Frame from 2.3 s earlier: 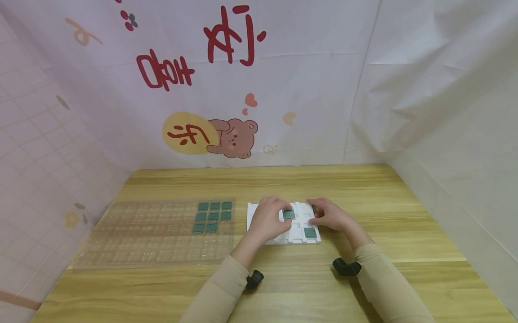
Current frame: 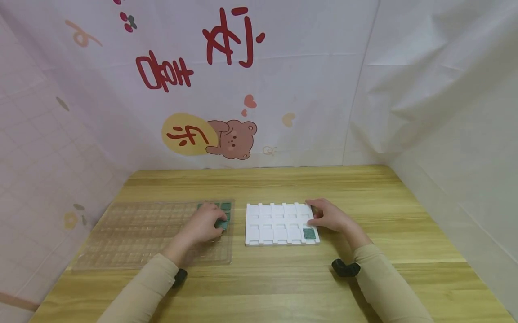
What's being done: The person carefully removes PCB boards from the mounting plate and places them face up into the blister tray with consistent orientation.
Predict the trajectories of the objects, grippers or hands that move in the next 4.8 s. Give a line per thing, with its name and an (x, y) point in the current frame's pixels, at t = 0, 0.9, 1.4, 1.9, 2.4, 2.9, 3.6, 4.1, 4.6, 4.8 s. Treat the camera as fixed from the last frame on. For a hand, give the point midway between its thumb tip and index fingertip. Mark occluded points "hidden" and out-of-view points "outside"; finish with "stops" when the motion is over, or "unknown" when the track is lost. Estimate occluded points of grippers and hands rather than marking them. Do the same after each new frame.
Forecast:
left hand: (224, 227) (224, 228) (225, 228) (226, 228) (232, 224) (250, 228) (284, 228) (303, 228) (313, 234) (313, 235)

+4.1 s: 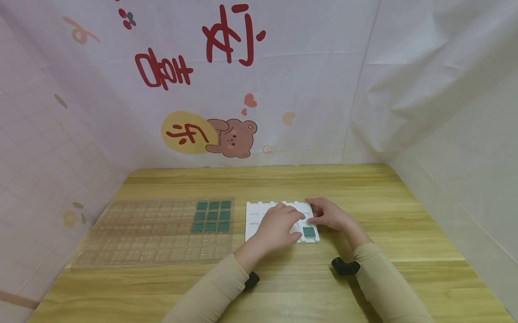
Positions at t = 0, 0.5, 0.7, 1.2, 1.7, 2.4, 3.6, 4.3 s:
small green square PCB: (308, 231) (308, 231) (308, 231) (311, 232) (311, 232) (311, 230) (285, 225) (244, 229)
left hand: (303, 228) (313, 233) (312, 234) (309, 235) (309, 236) (310, 234) (286, 228) (244, 232)

